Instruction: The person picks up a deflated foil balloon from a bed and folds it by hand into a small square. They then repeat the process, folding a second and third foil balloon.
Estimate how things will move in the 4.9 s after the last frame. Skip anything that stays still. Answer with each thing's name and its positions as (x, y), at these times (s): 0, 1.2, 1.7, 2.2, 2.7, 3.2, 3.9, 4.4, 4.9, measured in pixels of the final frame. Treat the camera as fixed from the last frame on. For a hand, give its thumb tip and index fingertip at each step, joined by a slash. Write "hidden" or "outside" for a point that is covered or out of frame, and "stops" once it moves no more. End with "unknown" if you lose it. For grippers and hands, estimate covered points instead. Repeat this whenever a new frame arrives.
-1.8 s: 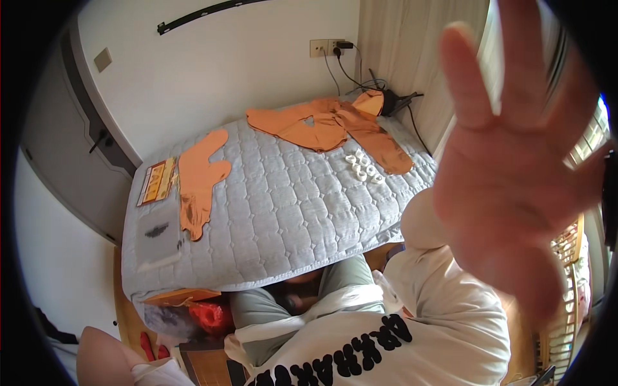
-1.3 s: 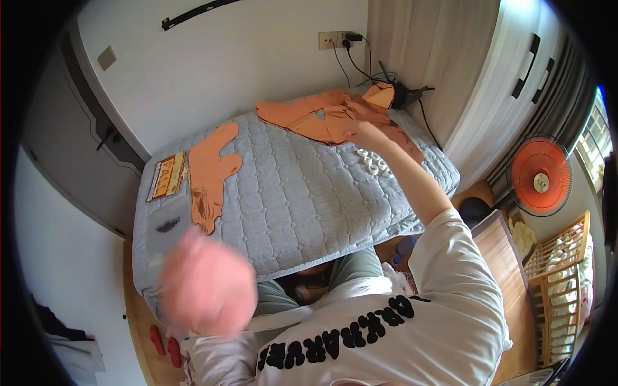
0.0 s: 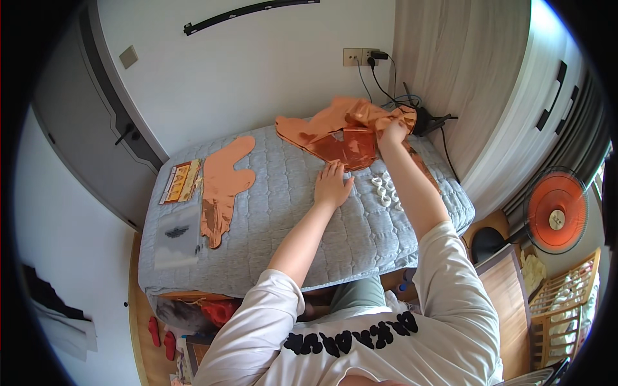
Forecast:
rose-gold foil letter A balloon: (355, 118) (281, 345) (275, 242) (284, 235) (289, 230) (288, 222) (216, 262) stops
left hand: (352, 178)/(341, 163) (326, 296)/(329, 293) (260, 209)/(257, 211) (270, 197)/(260, 182) (296, 212)/(288, 189) (260, 178)/(256, 166) (223, 244)/(200, 234) (220, 246)/(208, 239) (219, 244)/(214, 241)
right hand: (391, 116)/(388, 119) (387, 206)/(346, 223) (320, 230)/(315, 215) (335, 199)/(334, 193) (351, 224)/(352, 207) (356, 217)/(357, 198) (219, 242)/(214, 234) (218, 240)/(221, 238) (223, 199)/(225, 201)

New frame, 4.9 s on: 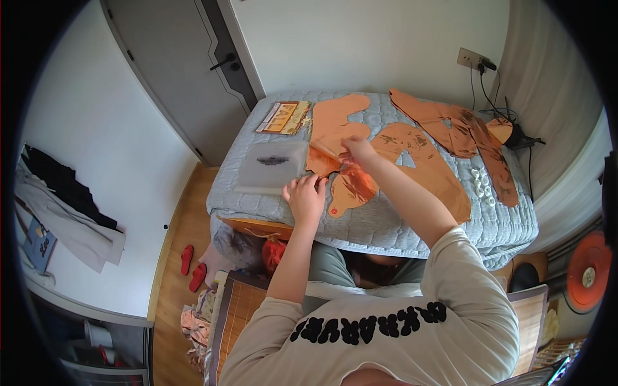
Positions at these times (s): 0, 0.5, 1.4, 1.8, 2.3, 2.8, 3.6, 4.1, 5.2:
rose-gold foil letter F balloon: (333, 127) (383, 105) (361, 168) (408, 178) (416, 169) (419, 152) stops
left hand: (323, 181)/(316, 177) (329, 182)/(318, 175) (395, 206)/(392, 181) (413, 195)/(427, 182) (371, 191)/(363, 171) (370, 194)/(362, 175) (375, 192)/(371, 173) (481, 199)/(483, 191) (504, 179)/(501, 173)
right hand: (338, 141)/(337, 144) (429, 113)/(422, 116) (394, 250)/(393, 238) (406, 226)/(410, 215) (407, 221)/(417, 199) (405, 216)/(415, 194) (431, 208)/(439, 190) (504, 206)/(504, 197) (510, 190)/(512, 187)

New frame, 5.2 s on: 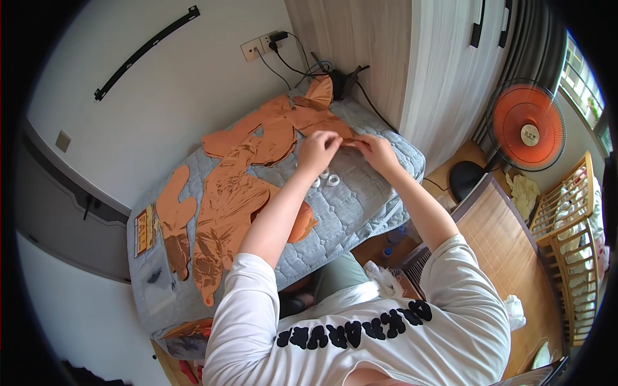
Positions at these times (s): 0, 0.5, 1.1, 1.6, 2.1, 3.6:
rose-gold foil letter T balloon: (323, 118) (319, 163) (317, 210) (284, 235) (273, 238) (257, 267)
left hand: (340, 140)/(336, 136) (306, 138)/(315, 139) (294, 252)/(300, 235) (223, 238)/(224, 227) (219, 251)/(216, 244) (207, 264)/(198, 254)
right hand: (356, 145)/(356, 139) (338, 219)/(329, 211) (371, 159)/(347, 158) (339, 175)/(336, 164) (328, 178)/(322, 166) (328, 186)/(326, 181)

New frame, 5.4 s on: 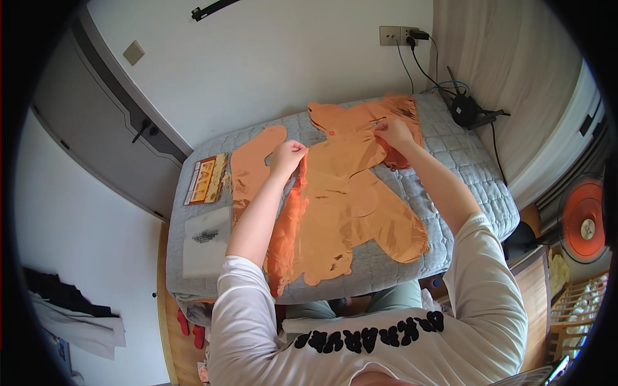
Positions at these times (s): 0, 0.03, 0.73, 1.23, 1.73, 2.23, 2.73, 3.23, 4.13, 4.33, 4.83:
rose-gold foil letter T balloon: (333, 179) (331, 178) (333, 175) (333, 177) (332, 174) (332, 178) (325, 212) stops
left hand: (307, 150)/(304, 150) (306, 149)/(303, 149) (308, 147)/(305, 146) (309, 147)/(304, 147) (309, 147)/(305, 146) (304, 147)/(300, 143) (289, 221)/(291, 211) (297, 218)/(295, 211) (291, 236)/(289, 218) (293, 237)/(290, 218) unknown
right hand: (376, 133)/(377, 131) (375, 132)/(376, 130) (375, 131)/(377, 129) (376, 131)/(378, 130) (374, 130)/(380, 124) (367, 177)/(367, 172) (367, 229)/(362, 224) (363, 224)/(359, 221) (365, 217)/(362, 205) (371, 220)/(369, 210) (386, 232)/(380, 222)

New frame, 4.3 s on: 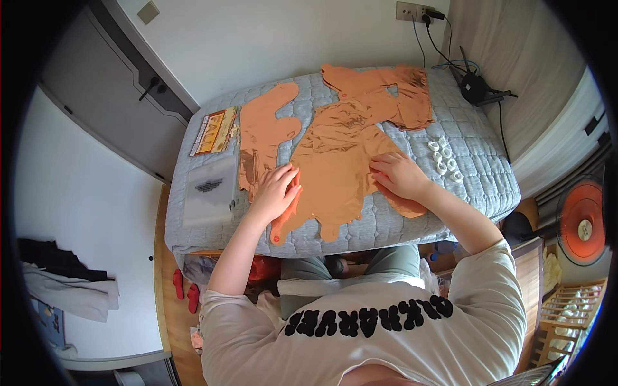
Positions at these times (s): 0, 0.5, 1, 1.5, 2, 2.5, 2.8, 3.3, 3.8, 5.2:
right hand: (377, 176)/(375, 166) (391, 188)/(386, 178) (390, 181)/(385, 171) (390, 182)/(385, 172) (389, 182)/(384, 171) (389, 184)/(383, 172) (389, 182)/(382, 170) (391, 175)/(384, 163) (394, 186)/(384, 182) (382, 177)/(379, 170)

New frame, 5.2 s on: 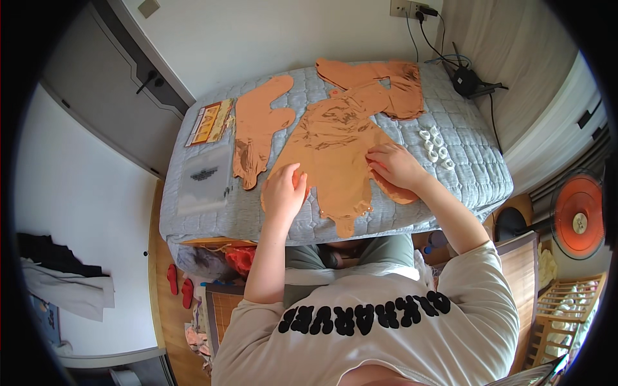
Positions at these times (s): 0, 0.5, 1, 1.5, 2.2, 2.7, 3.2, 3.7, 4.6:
rose-gold foil letter T balloon: (341, 130) (341, 130) (341, 130) (341, 130) (341, 130) (350, 127) (354, 126) (348, 123) (338, 127)
left hand: (305, 176)/(298, 167) (293, 182)/(288, 173) (308, 147)/(309, 134) (316, 147)/(312, 124) (319, 150)/(313, 127) stops
right hand: (375, 165)/(371, 158) (375, 164)/(370, 156) (382, 163)/(372, 157) (381, 165)/(371, 159) (383, 163)/(372, 158) (378, 100)/(387, 91) (373, 94)/(380, 99) (355, 91)/(360, 91) (346, 116)/(344, 110)

